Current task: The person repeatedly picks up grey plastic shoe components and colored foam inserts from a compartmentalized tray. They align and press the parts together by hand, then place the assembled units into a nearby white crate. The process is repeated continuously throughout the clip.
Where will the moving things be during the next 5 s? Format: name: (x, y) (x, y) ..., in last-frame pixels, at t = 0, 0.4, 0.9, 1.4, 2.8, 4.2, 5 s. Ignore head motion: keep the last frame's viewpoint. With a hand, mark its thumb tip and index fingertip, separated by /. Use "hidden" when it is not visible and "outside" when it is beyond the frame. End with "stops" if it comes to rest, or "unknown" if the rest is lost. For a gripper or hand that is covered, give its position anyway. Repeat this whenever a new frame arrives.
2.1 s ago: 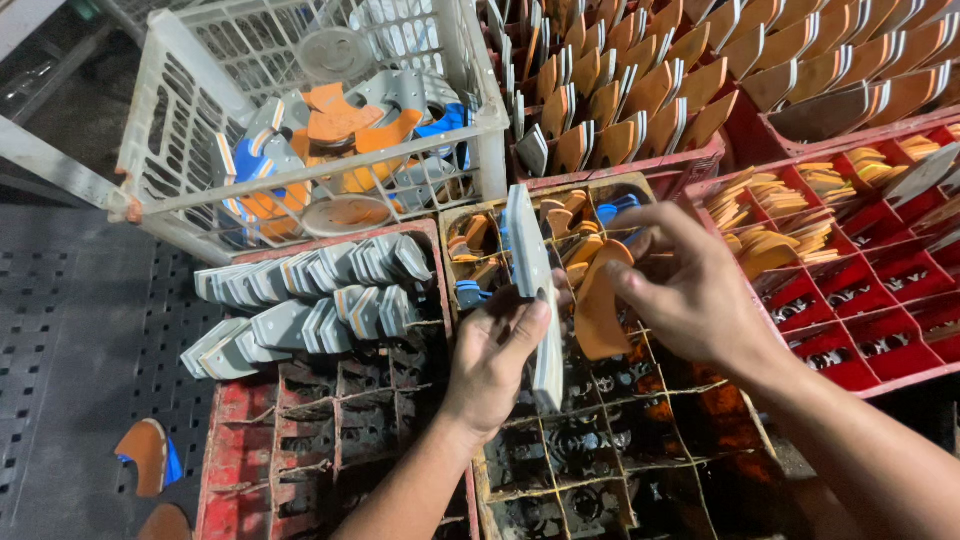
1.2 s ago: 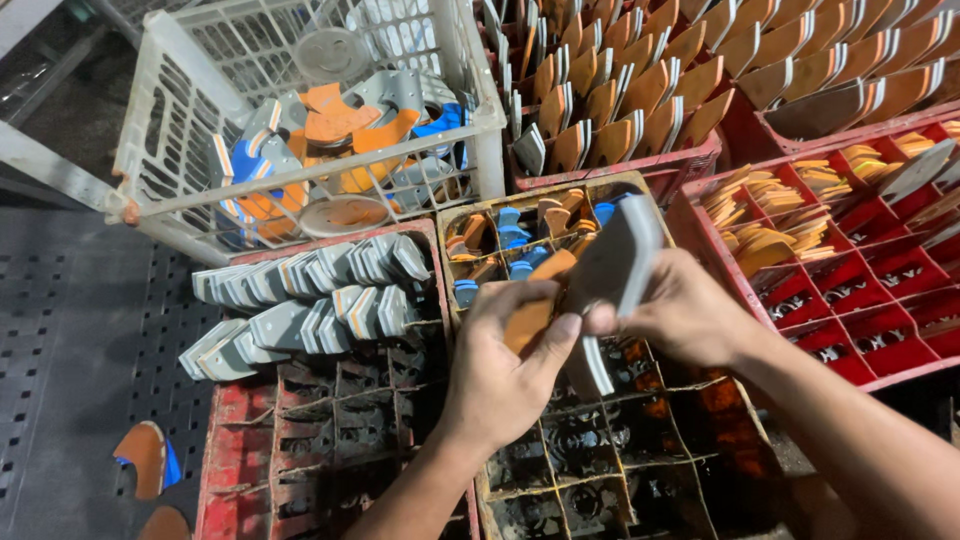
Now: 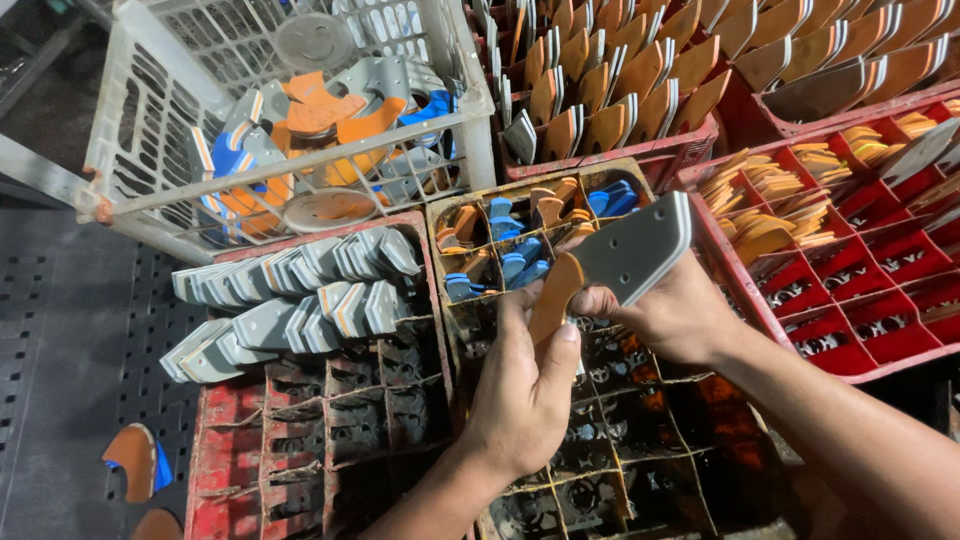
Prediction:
grey layered curved shoe component: (612, 267) (592, 270) (581, 271) (583, 277) (655, 313) (584, 265) (600, 253)
orange curved foam insert: (554, 297) (559, 307) (557, 304) (554, 310) (603, 378) (563, 326) (611, 299)
left hand: (569, 331)/(556, 288) (570, 326)/(570, 299) (567, 324)/(569, 301) (569, 331)/(569, 302) (583, 388)/(628, 361) (568, 330)/(552, 296) (605, 379)/(590, 335)
right hand: (579, 307)/(570, 251) (574, 302)/(563, 284) (565, 307)/(554, 284) (563, 309)/(557, 296) (620, 363)/(599, 312) (608, 276)/(621, 271) (620, 293)/(622, 281)

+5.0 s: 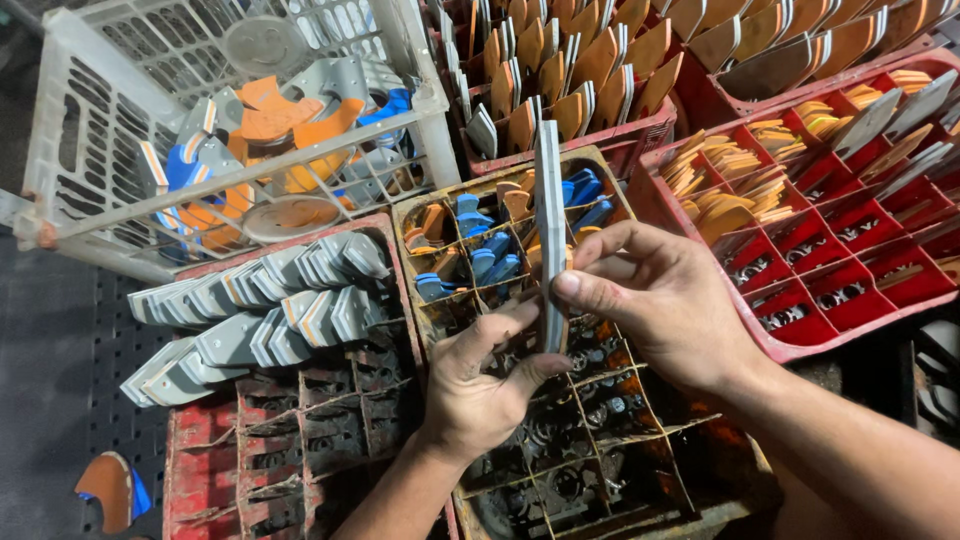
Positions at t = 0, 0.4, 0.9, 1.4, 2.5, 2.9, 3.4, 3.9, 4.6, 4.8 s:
grey layered curved shoe component: (552, 240) (538, 244) (547, 239) (535, 257) (558, 283) (566, 269) (586, 275) (586, 341) (537, 356) (541, 320)
orange curved foam insert: (567, 285) (559, 282) (517, 304) (517, 301) (533, 316) (536, 320) (546, 334) (573, 413) (547, 433) (543, 398)
left hand: (567, 366)/(548, 323) (563, 348)/(535, 311) (546, 331)/(528, 346) (539, 338)/(516, 347) (545, 339)/(553, 328) (528, 334)/(542, 335) (543, 356)/(563, 364) (574, 354)/(602, 367) (545, 350)/(573, 353) (500, 328)/(568, 338)
right hand: (574, 279)/(577, 267) (562, 273)/(555, 260) (564, 278)/(548, 252) (540, 274)/(528, 244) (532, 306)/(524, 300) (536, 296)/(537, 282) (551, 310)/(530, 281) (625, 219)/(579, 311) (549, 280)/(531, 329) (571, 217)/(526, 290)

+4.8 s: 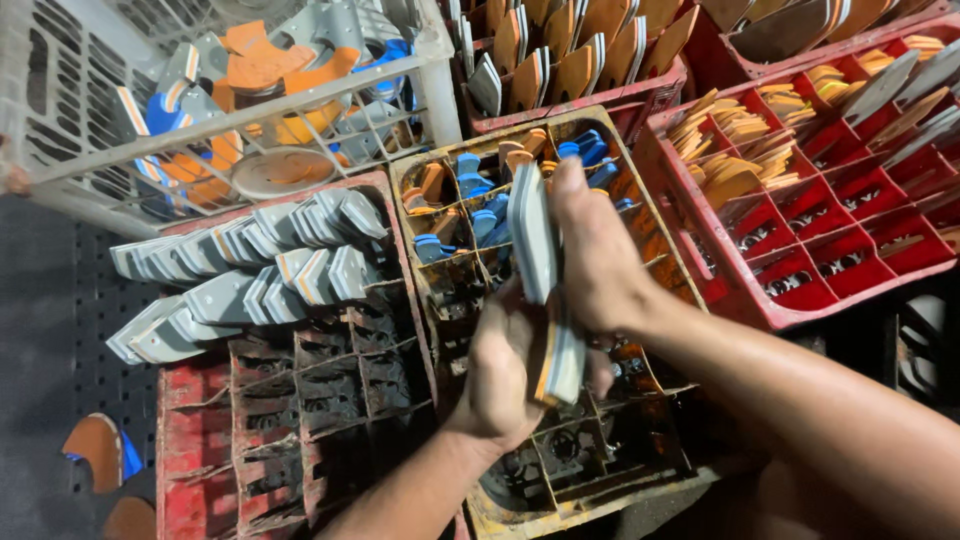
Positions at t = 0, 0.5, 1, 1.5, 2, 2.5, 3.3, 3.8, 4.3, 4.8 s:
grey layered curved shoe component: (545, 282) (420, 267) (423, 269) (457, 256) (356, 197) (477, 242) (528, 257) (522, 255) (536, 262) (542, 262)
orange curved foam insert: (545, 360) (491, 336) (491, 341) (495, 340) (408, 316) (484, 306) (539, 328) (537, 328) (546, 335) (554, 337)
orange curved foam insert: hidden hidden hidden hidden hidden hidden (578, 258) (577, 288) (565, 302) (571, 305)
left hand: (502, 290)/(571, 302) (436, 260)/(479, 262) (438, 257)/(489, 262) (486, 263)/(517, 276) (370, 226)/(419, 225) (479, 255)/(501, 248) (531, 278)/(554, 265) (531, 283)/(550, 270) (542, 288)/(562, 271) (550, 289)/(570, 276)
right hand: (580, 172)/(529, 252) (549, 342)/(528, 295) (574, 340)/(558, 324) (609, 406)/(601, 396) (590, 220)/(582, 210) (589, 202)/(593, 184) (575, 225)/(606, 220) (577, 283)/(562, 229) (564, 290)/(559, 243) (567, 289)/(561, 244)

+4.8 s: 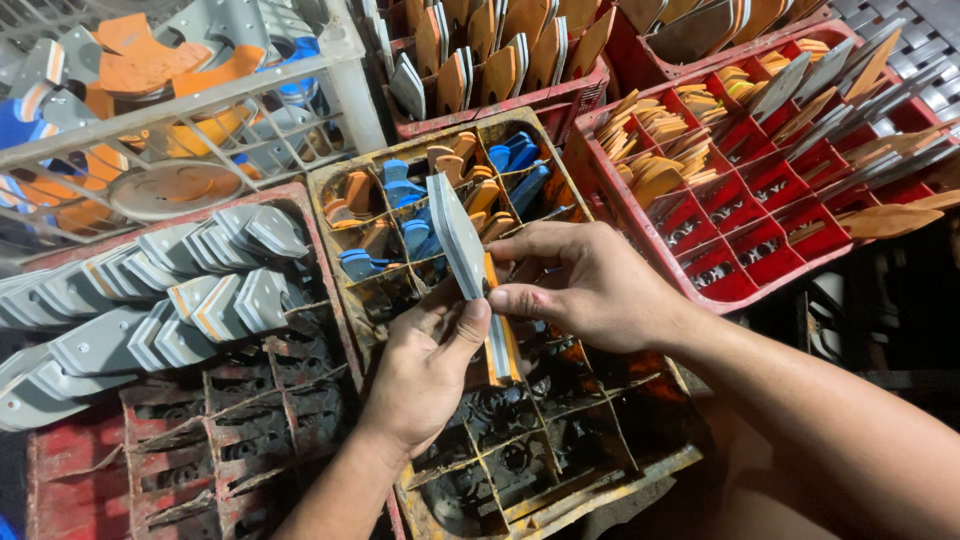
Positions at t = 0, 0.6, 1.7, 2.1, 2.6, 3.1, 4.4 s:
grey layered curved shoe component: (471, 274) (473, 270) (501, 237) (495, 232) (488, 220) (454, 257) (491, 224)
orange curved foam insert: (489, 353) (489, 343) (475, 313) (461, 310) (455, 319) (450, 328) (481, 289)
orange curved foam insert: (504, 318) (504, 318) (517, 299) (502, 299) (500, 293) (484, 311) (516, 275)
left hand: (481, 304)/(501, 287) (499, 326)/(505, 272) (517, 336)/(508, 325) (498, 323)/(490, 312) (503, 315)/(490, 291) (414, 274)/(460, 298) (500, 347)/(462, 320)
right hand: (498, 303)/(489, 255) (497, 294)/(485, 254) (523, 280)/(504, 250) (505, 276)/(490, 231) (503, 258)/(516, 242) (473, 323)/(489, 296) (501, 256)/(519, 246)

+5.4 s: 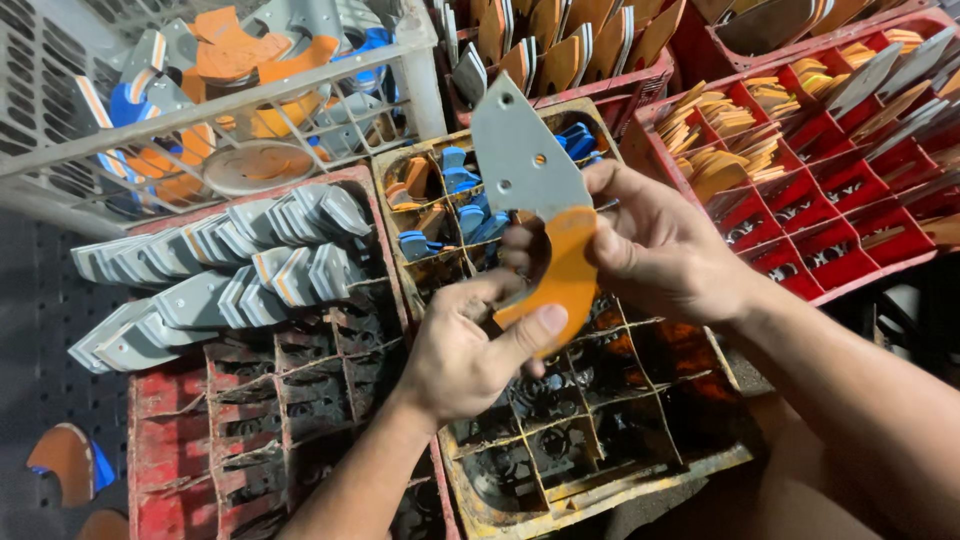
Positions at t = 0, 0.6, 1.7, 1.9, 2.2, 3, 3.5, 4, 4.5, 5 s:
grey layered curved shoe component: (545, 202) (544, 211) (543, 368) (525, 377) (546, 326) (540, 241) (530, 251) (556, 241) (538, 327) (538, 305)
orange curved foam insert: hidden (523, 291) (550, 422) (546, 407) (540, 387) (525, 291) (526, 303) (527, 309) (528, 387) (525, 368)
orange curved foam insert: (562, 285) (555, 281) (575, 418) (564, 423) (566, 386) (558, 310) (554, 315) (562, 319) (553, 393) (547, 371)
left hand: (556, 317)/(562, 309) (568, 323)/(542, 346) (559, 352)/(581, 356) (548, 343)/(574, 355) (520, 297)/(560, 317) (544, 296)/(570, 297) (546, 306)/(569, 280) (486, 269)/(555, 281) (513, 310)/(556, 349) (507, 284)/(561, 299)
right hand: (599, 233)/(562, 208) (564, 243)/(534, 216) (566, 261)/(565, 312) (544, 290)/(546, 317) (577, 216)/(534, 283) (541, 274)/(516, 244) (523, 276)/(509, 240) (533, 280)/(518, 248) (558, 209)/(535, 280) (560, 194)/(519, 257)

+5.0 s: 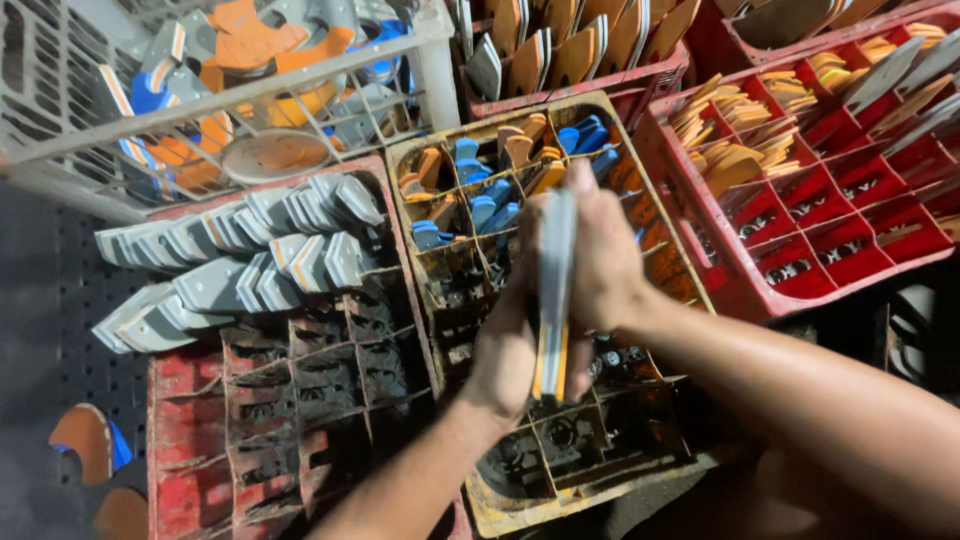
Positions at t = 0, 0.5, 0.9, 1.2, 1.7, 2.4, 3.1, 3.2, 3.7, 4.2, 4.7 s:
grey layered curved shoe component: (554, 297) (424, 211) (466, 208) (492, 209) (378, 147) (214, 58) stops
orange curved foam insert: (538, 360) (443, 280) (475, 271) (488, 276) hidden hidden hidden hidden hidden hidden hidden
orange curved foam insert: (562, 364) (467, 264) (493, 261) (513, 269) hidden hidden (186, 82) stops
grey layered curved shoe component: (343, 260) (343, 260) (343, 260) (343, 260) (343, 260) (342, 258) (340, 257) (327, 262) (541, 304) (530, 233) (544, 244)
left hand: (523, 275)/(577, 291) (429, 234)/(483, 221) (472, 240)/(496, 222) (492, 244)/(506, 223) outside (356, 308)/(330, 234) (358, 286)/(356, 252) (350, 292)/(348, 256) (620, 369)/(588, 214) (557, 272)/(557, 257) (546, 257)/(560, 262)
right hand: (581, 183)/(536, 248) (701, 111)/(698, 144) (655, 159)/(662, 177) (622, 180)/(637, 192) (575, 271)/(580, 242) (602, 241)/(610, 216) (654, 208)/(660, 192) (650, 224)/(655, 206) (583, 330)/(562, 205) (659, 216)/(632, 193) (678, 212)/(627, 206)

